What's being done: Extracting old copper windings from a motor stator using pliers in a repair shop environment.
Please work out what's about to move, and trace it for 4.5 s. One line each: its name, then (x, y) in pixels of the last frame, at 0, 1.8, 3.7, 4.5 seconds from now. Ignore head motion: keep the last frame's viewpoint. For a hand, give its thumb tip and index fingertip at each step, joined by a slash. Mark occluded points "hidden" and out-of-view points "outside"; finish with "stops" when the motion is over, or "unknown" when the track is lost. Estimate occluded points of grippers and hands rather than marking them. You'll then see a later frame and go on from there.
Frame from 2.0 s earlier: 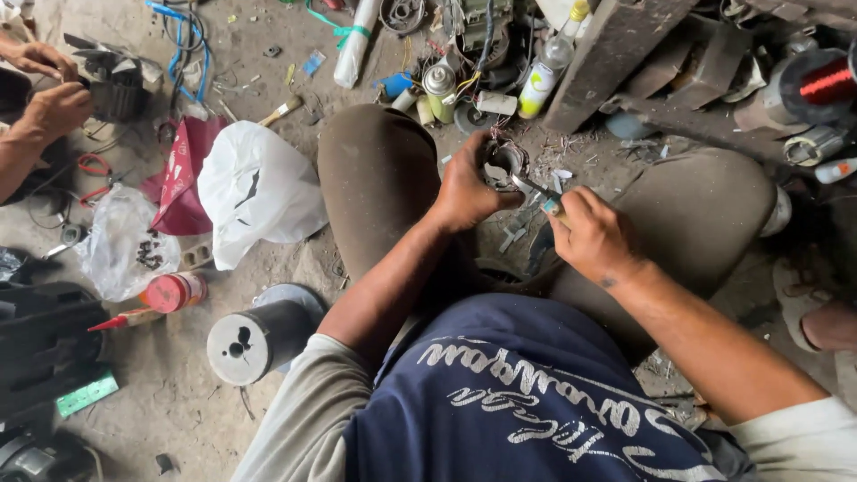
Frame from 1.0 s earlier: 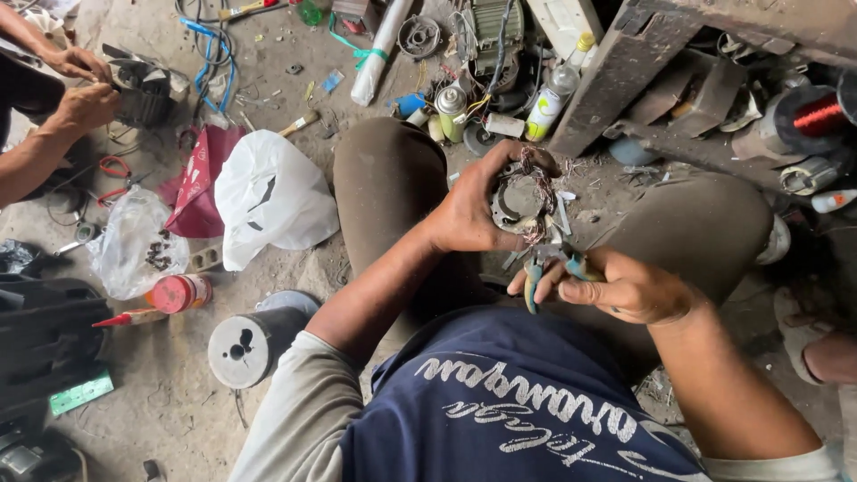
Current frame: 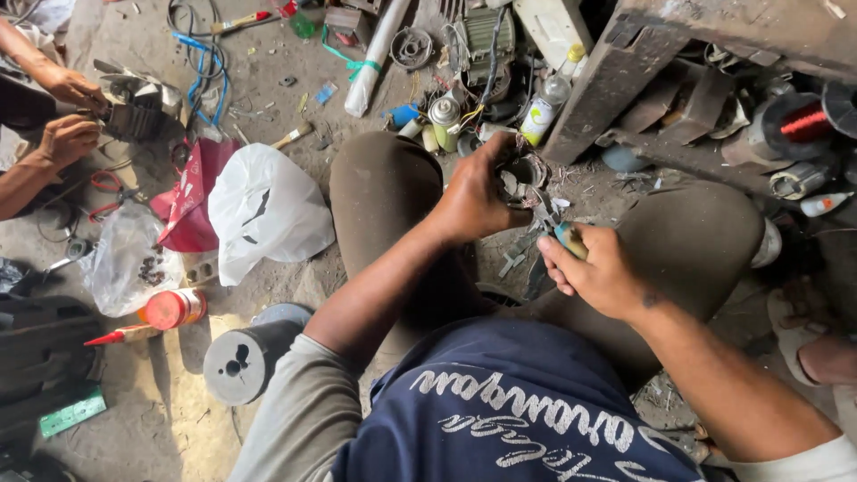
motor stator with copper windings: (520, 178) (282, 208) (310, 237) (303, 246)
left hand: (530, 212)/(528, 146) (319, 222)/(288, 187) (336, 239)/(311, 228) (318, 238)/(306, 234)

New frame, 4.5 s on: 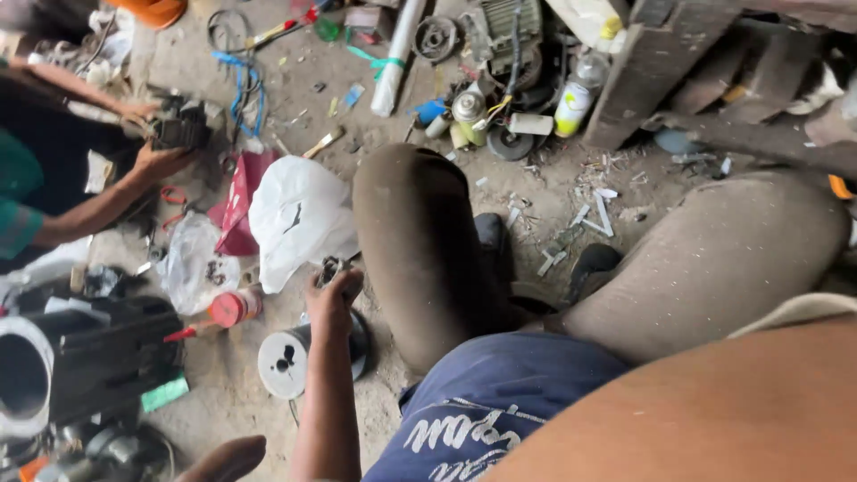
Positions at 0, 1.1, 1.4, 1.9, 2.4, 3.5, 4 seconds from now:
motor stator with copper windings: (333, 273) (332, 276) (332, 273) (299, 315) (230, 341) (319, 255) (381, 218)
left hand: (347, 266)/(337, 260) (347, 277)/(333, 265) (363, 288)/(321, 250) (308, 333)/(294, 271) (223, 333)/(229, 318) (317, 262)/(322, 226) (405, 243)/(388, 190)
right hand: (254, 436)/(226, 433) (647, 144)/(643, 142) (599, 154)/(591, 138) (345, 259)/(344, 261) (345, 210)/(341, 199) (555, 169)/(555, 156) (565, 180)/(572, 171)

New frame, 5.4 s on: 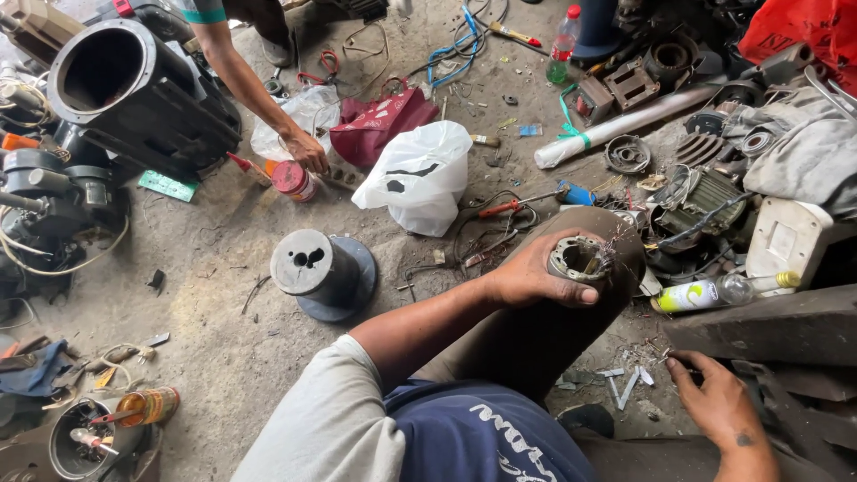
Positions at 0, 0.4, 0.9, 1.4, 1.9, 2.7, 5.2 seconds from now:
right hand: (672, 366)/(677, 360) (672, 368)/(677, 361) (670, 368)/(675, 361) (671, 371)/(675, 364) (672, 373)/(677, 365) (665, 377)/(669, 371) outside

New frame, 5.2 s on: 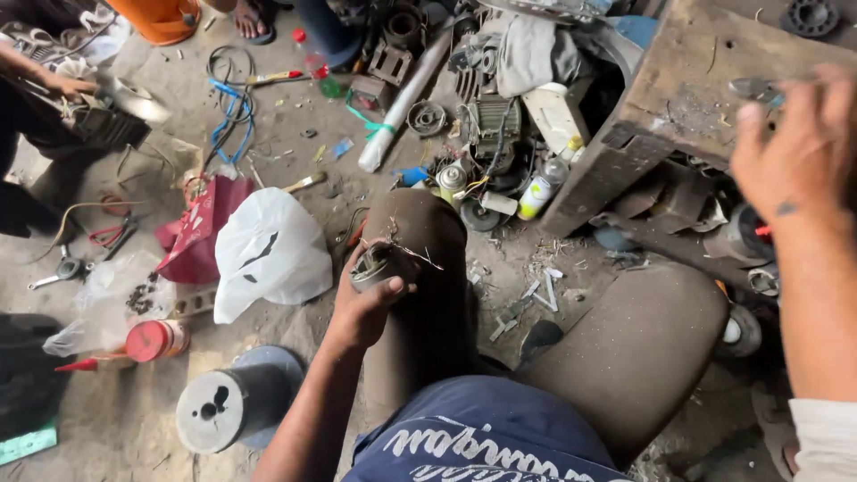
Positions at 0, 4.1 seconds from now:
motor stator with copper windings: (380, 268) (391, 254)
pliers with teal and yellow handles: (770, 94) (645, 257)
left hand: (396, 286)/(391, 246) (424, 287)/(402, 219)
right hand: (748, 117)/(775, 87) (643, 284)/(623, 274)

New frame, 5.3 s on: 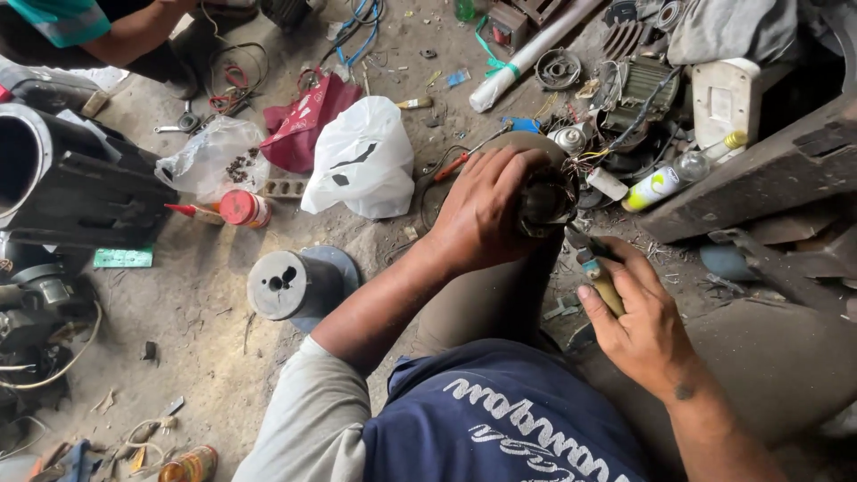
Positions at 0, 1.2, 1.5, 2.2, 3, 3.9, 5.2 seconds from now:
motor stator with copper windings: (542, 201) (609, 231) (600, 229) (593, 207) (593, 235) (568, 238) (578, 236)
pliers with teal and yellow handles: (592, 266) (635, 300) (658, 304) (657, 276) (646, 272) (672, 288) (633, 279)
left hand: (546, 218)/(550, 156) (607, 296)/(641, 219) (586, 266)/(636, 198) (610, 252)/(611, 170) (599, 276)/(590, 212) (576, 257)/(582, 227) (583, 256)/(593, 224)
right hand: (584, 289)/(589, 261) (649, 343)/(636, 373) (688, 338)/(678, 363) (634, 291)/(652, 266) (625, 288)/(646, 261) (648, 302)/(653, 278) (620, 299)/(626, 280)

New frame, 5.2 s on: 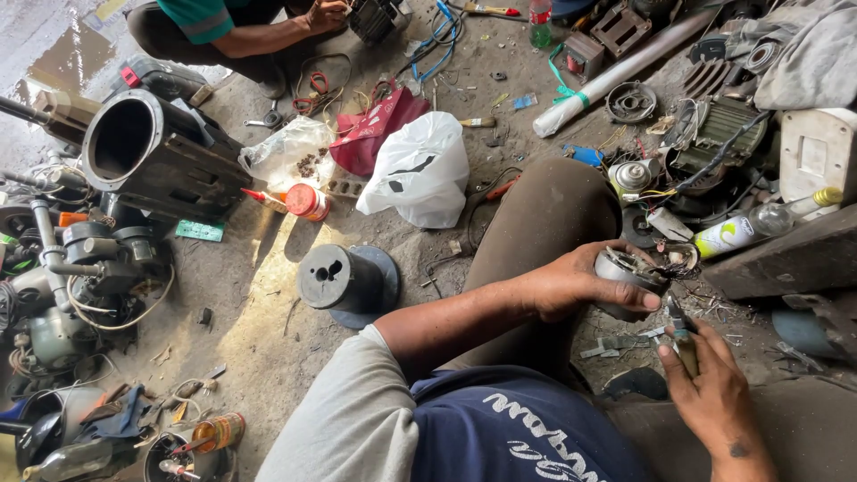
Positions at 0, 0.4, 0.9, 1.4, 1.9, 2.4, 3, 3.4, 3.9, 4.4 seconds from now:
motor stator with copper windings: (629, 278) (624, 270) (626, 283) (630, 304) (638, 321) (648, 305) (665, 311) (672, 280) stops
pliers with teal and yellow handles: (680, 333) (684, 334) (687, 338) (686, 350) (683, 379) (700, 389) (718, 386) (698, 416) (678, 380) (675, 358)
left hand: (633, 299)/(647, 269) (626, 292)/(646, 256) (632, 329)/(650, 264) (645, 354)/(648, 296) (638, 354)/(659, 324) (646, 355)/(672, 311) (668, 352)/(709, 289) (657, 331)/(717, 264) (662, 216)/(720, 275) (766, 242)/(712, 268)
right hand: (664, 352)/(673, 333) (665, 350)/(675, 327) (663, 357)/(688, 331) (663, 357)/(690, 347) (663, 391)/(662, 406) (678, 402)/(684, 435) (705, 385)/(712, 414) (705, 458)/(667, 441) (701, 422)/(665, 396) (692, 366)/(666, 401)

